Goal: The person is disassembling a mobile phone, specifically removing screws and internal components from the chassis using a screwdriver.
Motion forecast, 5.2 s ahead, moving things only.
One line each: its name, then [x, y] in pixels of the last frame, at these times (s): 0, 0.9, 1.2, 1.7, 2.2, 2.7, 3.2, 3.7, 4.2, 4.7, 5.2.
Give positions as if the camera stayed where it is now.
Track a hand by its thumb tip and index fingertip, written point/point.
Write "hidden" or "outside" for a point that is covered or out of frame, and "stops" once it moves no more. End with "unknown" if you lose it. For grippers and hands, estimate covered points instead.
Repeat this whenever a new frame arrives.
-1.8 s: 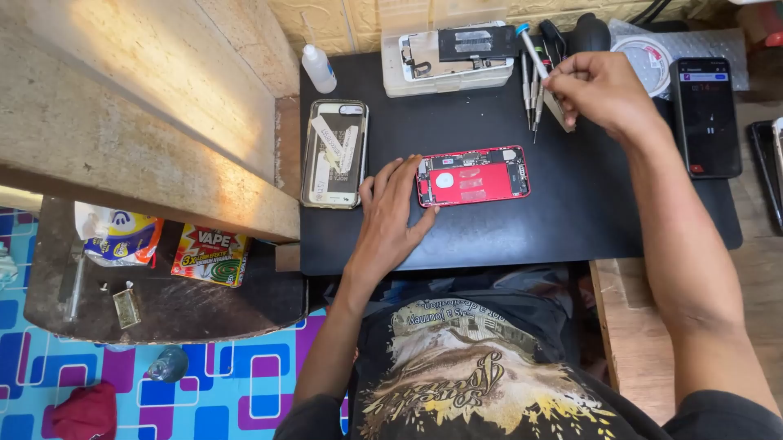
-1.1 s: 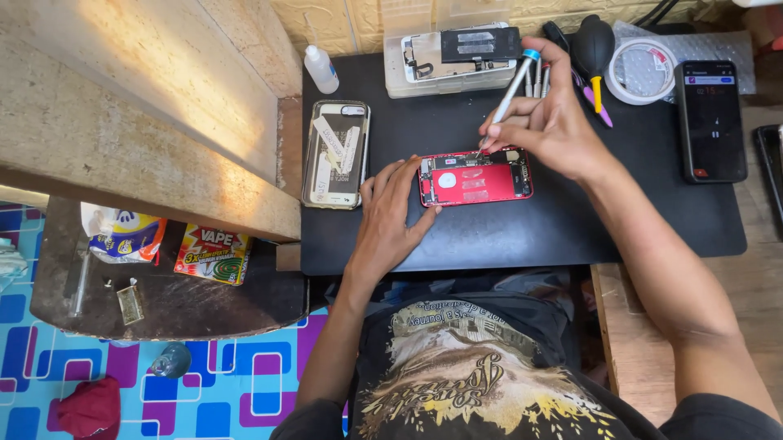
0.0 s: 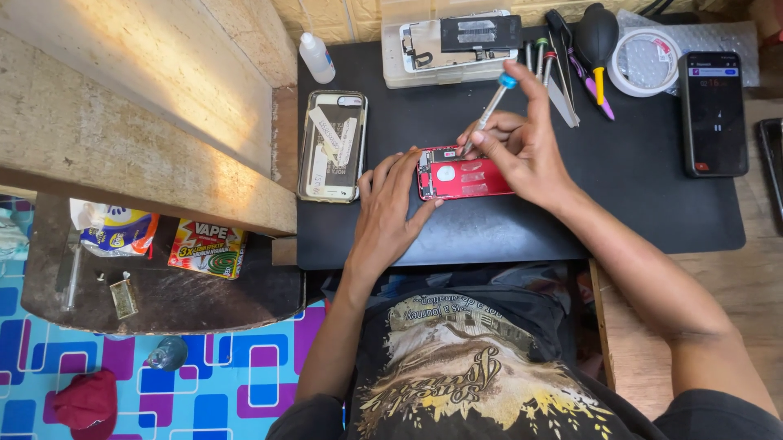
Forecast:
blue-capped screwdriver: hidden [470, 157] [468, 153] [460, 157] [461, 148] [476, 153] [576, 45] [568, 34] [507, 62] stops
white phone screen with black battery on top: [460, 43] [460, 43] [460, 43] [460, 43] [460, 43] [460, 43] [460, 43] [460, 43] [459, 40] [463, 49] [504, 8]
right hand: [474, 137]/[508, 66] [477, 168]/[472, 158] [482, 168]/[476, 156] [477, 168]/[474, 159] [475, 163]/[480, 151] [483, 162]/[481, 156] [569, 88]/[553, 75] [551, 89]/[561, 71] [466, 71]/outside [471, 80]/[471, 11] [517, 44]/outside

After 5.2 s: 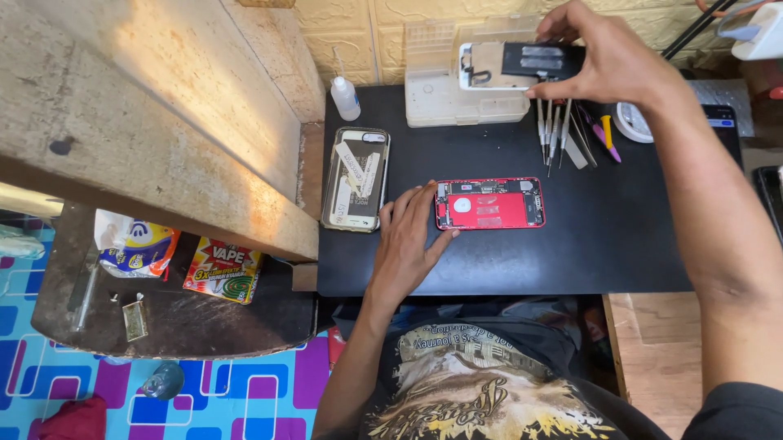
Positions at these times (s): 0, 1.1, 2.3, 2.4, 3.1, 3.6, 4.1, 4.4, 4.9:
white phone screen with black battery on top: [522, 65] [497, 88] [512, 90] stops
right hand: [534, 96]/[543, 34] [508, 120]/[511, 61] [430, 79]/[435, 79] [431, 77]/[433, 75] [428, 85]/[430, 81] [427, 91]/[429, 85] [429, 89]/[431, 83] [431, 81]/[435, 83] [430, 88]/[428, 87]

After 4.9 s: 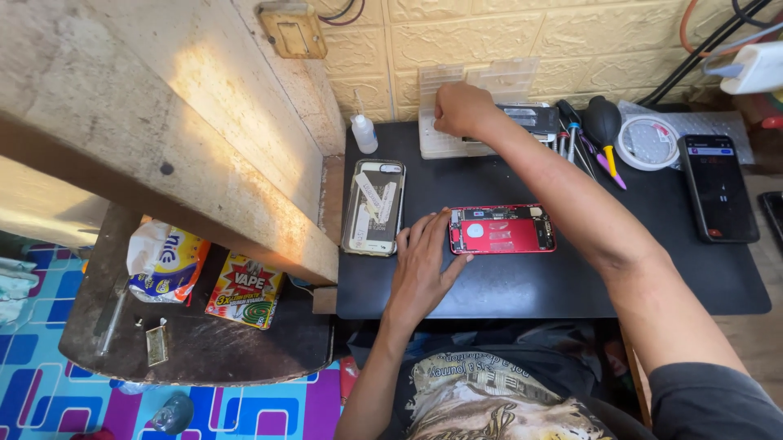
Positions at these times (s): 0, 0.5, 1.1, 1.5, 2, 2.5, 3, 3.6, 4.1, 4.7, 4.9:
small metal SIM ejector pin: [436, 126] [486, 165] [496, 191] [502, 202] [503, 206] [502, 204] [499, 203] [505, 204] stops
left hand: [471, 255]/[450, 213] [471, 259]/[452, 214] [477, 258]/[462, 206] [476, 255]/[467, 210] [475, 255]/[467, 211] [474, 254]/[466, 211] [474, 253]/[467, 211] stops
right hand: [441, 124]/[439, 122] [490, 175]/[484, 151] [496, 191]/[496, 181] [504, 201]/[502, 191] [505, 203]/[503, 196] stops

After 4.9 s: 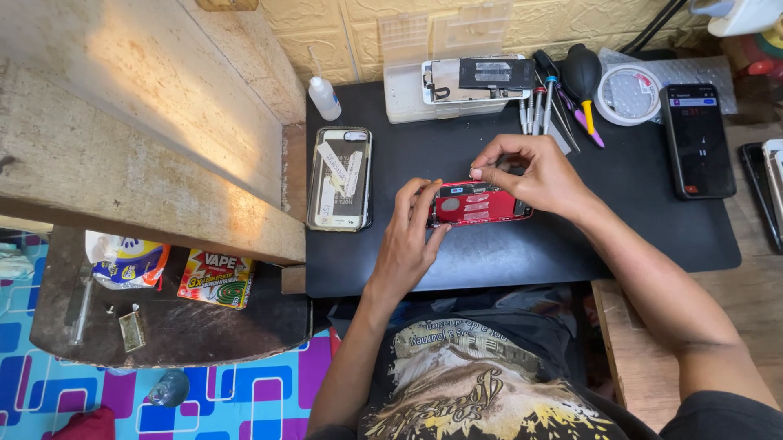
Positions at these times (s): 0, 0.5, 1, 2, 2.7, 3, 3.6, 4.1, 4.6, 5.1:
red SIM tray: hidden hidden hidden hidden [462, 170] [461, 171] [462, 169] [457, 156] [405, 77] [410, 82]
small metal SIM ejector pin: [475, 176] [474, 178] [473, 177] [406, 76] hidden hidden hidden hidden hidden hidden
right hand: [474, 174]/[473, 167] [475, 177]/[474, 171] [472, 176]/[473, 171] [407, 72]/[407, 69] [465, 163]/[461, 162] [464, 168]/[463, 171] [465, 167]/[466, 172] [464, 156]/[467, 152] [412, 66]/[414, 69] [418, 59]/[418, 59]

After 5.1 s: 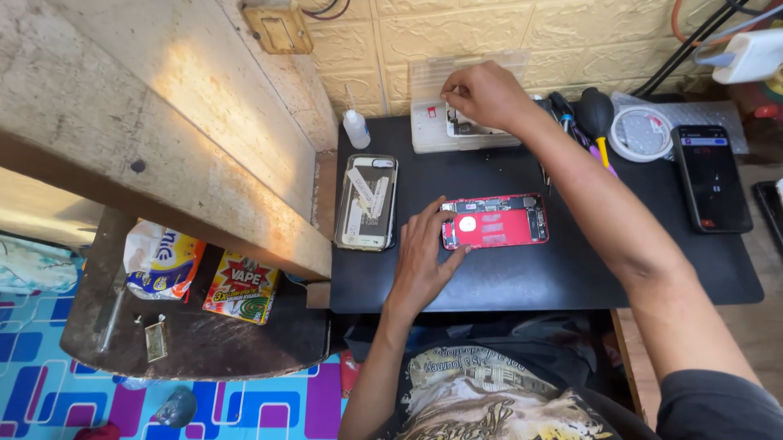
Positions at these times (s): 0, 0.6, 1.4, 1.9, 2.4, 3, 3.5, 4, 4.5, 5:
green-capped screwdriver: [550, 144] [550, 144] [550, 144] [550, 144] [550, 144] [550, 144] [552, 142] [555, 135] [561, 127] [563, 129]
right hand: [444, 96]/[444, 95] [440, 117]/[441, 116] [522, 250]/[526, 198] [521, 249]/[525, 197] [592, 159]/[597, 151] [543, 151]/[556, 150] [548, 146]/[554, 148] [548, 135]/[554, 139] [552, 134]/[555, 142] [558, 130]/[561, 138]

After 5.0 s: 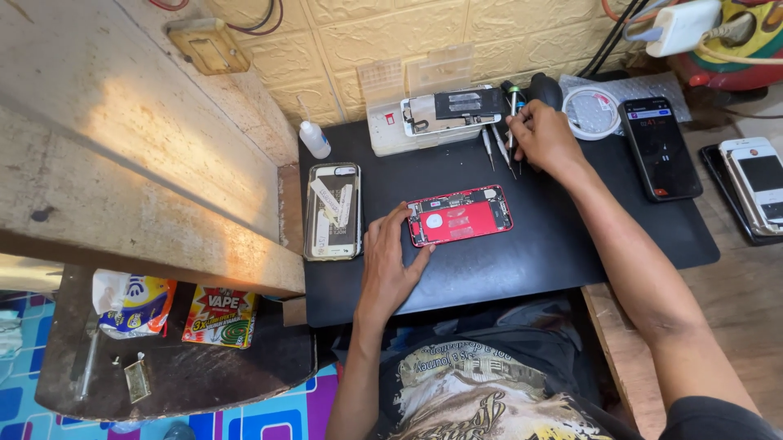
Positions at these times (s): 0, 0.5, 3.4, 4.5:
green-capped screwdriver: [511, 119] [522, 116] [496, 149] [466, 169]
left hand: [431, 249]/[412, 211] [431, 250]/[412, 212] [460, 415]/[418, 433] [450, 245]/[417, 219]
right hand: [510, 120]/[515, 127] [515, 116]/[518, 124] [493, 162]/[505, 142] [465, 186]/[477, 149]

